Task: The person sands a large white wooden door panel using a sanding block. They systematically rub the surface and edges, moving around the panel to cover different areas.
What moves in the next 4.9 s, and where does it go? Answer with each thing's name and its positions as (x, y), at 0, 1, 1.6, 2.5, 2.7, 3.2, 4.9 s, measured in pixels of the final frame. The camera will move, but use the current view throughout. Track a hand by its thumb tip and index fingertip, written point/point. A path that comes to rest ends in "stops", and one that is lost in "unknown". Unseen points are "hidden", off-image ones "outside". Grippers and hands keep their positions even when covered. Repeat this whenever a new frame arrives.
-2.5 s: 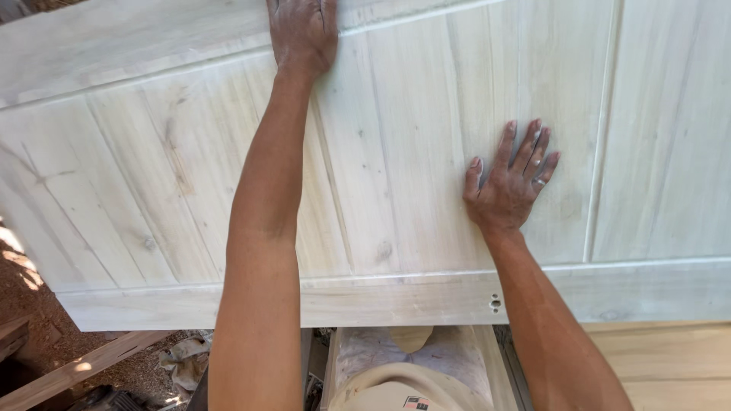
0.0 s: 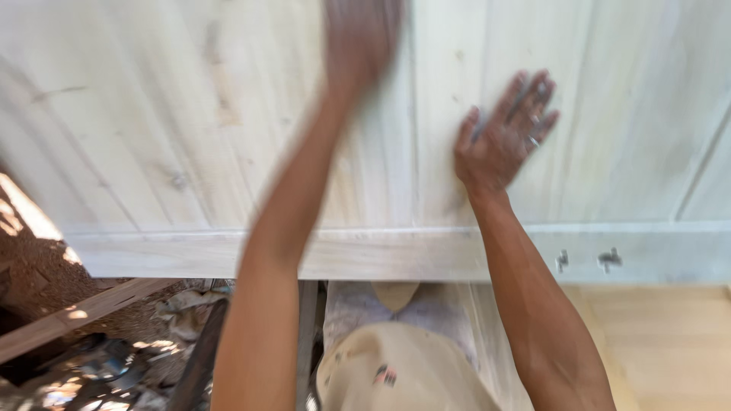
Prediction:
left hand: (400, 39)/(405, 1) (380, 235)/(389, 208) (363, 217)/(358, 188) (346, 246)/(350, 222) outside (327, 245)/(328, 220) (249, 103)/(250, 68)
right hand: (480, 119)/(530, 83) (468, 94)/(525, 61) (464, 91)/(519, 57) (466, 99)/(523, 64) (467, 98)/(522, 62) (437, 118)/(483, 89) (380, 139)/(420, 114)

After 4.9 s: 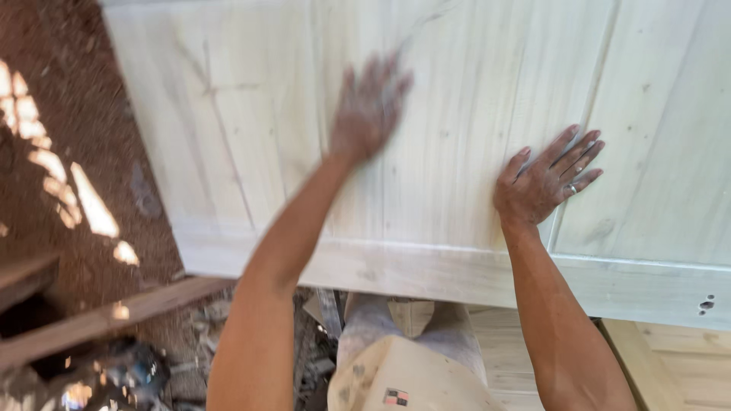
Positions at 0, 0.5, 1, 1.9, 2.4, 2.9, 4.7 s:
left hand: (396, 112)/(405, 81) (387, 243)/(389, 214) (349, 4)/(340, 21) (402, 13)/outside (434, 26)/(430, 18) (324, 93)/(327, 54) (278, 54)/(274, 39)
right hand: (525, 155)/(578, 133) (515, 154)/(564, 134) (465, 168)/(508, 145) (519, 164)/(566, 140) (514, 178)/(558, 157) (434, 167)/(476, 146) (401, 147)/(439, 131)

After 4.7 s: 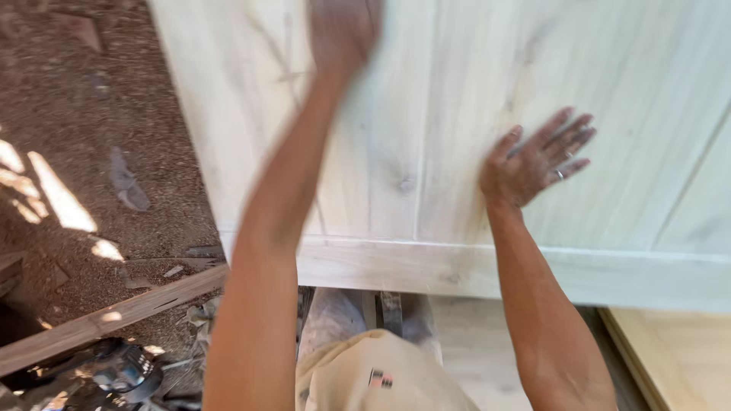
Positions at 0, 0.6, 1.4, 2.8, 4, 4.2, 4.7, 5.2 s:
left hand: (365, 9)/outside (346, 29)/outside outside (321, 85)/(318, 46) outside (311, 128)/(312, 90) (297, 4)/outside (290, 12)/outside
right hand: (516, 128)/(570, 110) (519, 134)/(574, 113) (521, 129)/(578, 109) (521, 135)/(576, 116) (404, 101)/(446, 74) (404, 105)/(447, 79) (402, 109)/(445, 85) (404, 109)/(447, 85)

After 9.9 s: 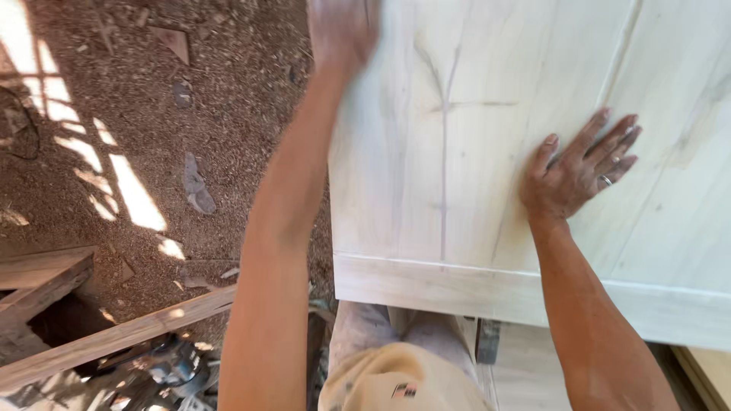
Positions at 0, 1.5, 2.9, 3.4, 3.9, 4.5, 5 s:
right hand: (555, 141)/(610, 116) (553, 153)/(609, 126) (556, 142)/(605, 115) (565, 151)/(619, 125) (577, 152)/(628, 127) outside (611, 326)/(638, 303)

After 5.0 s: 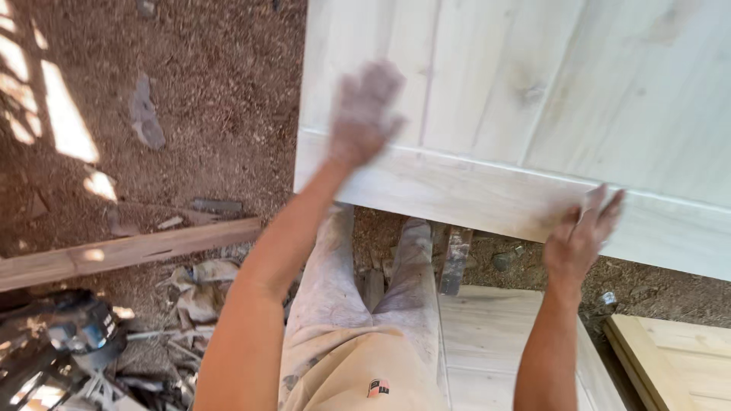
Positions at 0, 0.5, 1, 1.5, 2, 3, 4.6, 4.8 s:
small folded sandpaper pad: hidden hidden hidden hidden (538, 159) outside hidden (554, 100)
left hand: (401, 117)/(396, 73) (391, 163)/(381, 117) (249, 135)/(221, 134) (322, 100)/(297, 60) outside outside outside outside
right hand: (575, 201)/(603, 178) (507, 184)/(532, 161) (462, 156)/(486, 127) (458, 148)/(466, 118) (523, 165)/(534, 155) outside unknown

